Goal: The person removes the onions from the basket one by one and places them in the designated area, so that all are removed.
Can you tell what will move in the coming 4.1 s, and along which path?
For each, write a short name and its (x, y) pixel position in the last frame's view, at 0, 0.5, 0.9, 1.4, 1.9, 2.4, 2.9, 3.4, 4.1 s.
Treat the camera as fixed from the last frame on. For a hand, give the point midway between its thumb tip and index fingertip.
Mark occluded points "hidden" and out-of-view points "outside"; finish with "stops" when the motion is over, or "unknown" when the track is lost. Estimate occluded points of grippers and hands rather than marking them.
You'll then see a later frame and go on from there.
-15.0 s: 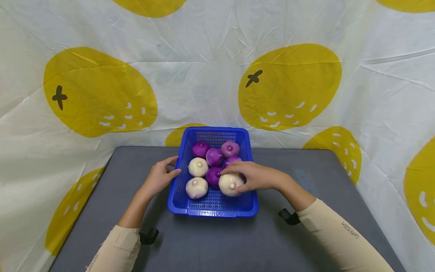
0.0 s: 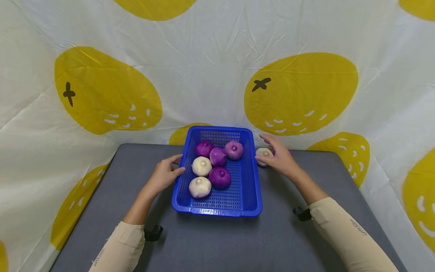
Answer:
dark purple onion: (220, 178) (220, 178) (220, 178) (220, 178) (220, 177) (220, 176) (221, 176) (232, 168) (266, 158)
right hand: (262, 147) (244, 152) (229, 161) (221, 171) (223, 176) (221, 177) (222, 176) (232, 168) (270, 157)

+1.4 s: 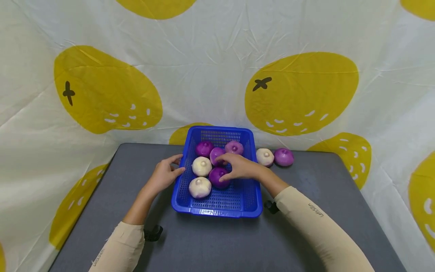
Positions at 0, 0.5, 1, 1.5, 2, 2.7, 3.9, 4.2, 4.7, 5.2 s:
dark purple onion: (220, 178) (220, 177) (220, 177) (221, 176) (232, 168) (266, 159) (308, 155) (308, 155) (305, 157) (305, 158)
right hand: (221, 171) (223, 176) (221, 177) (222, 176) (232, 169) (271, 158) (314, 153) (315, 152) (314, 155) (313, 156)

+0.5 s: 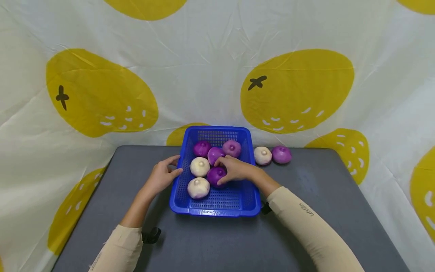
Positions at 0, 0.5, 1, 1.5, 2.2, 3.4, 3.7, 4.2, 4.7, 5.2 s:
dark purple onion: (217, 177) (217, 176) (218, 176) (229, 168) (263, 157) (305, 153) (305, 152) (303, 155) stops
right hand: (221, 176) (219, 177) (219, 176) (230, 168) (268, 157) (311, 150) (312, 150) (311, 152) stops

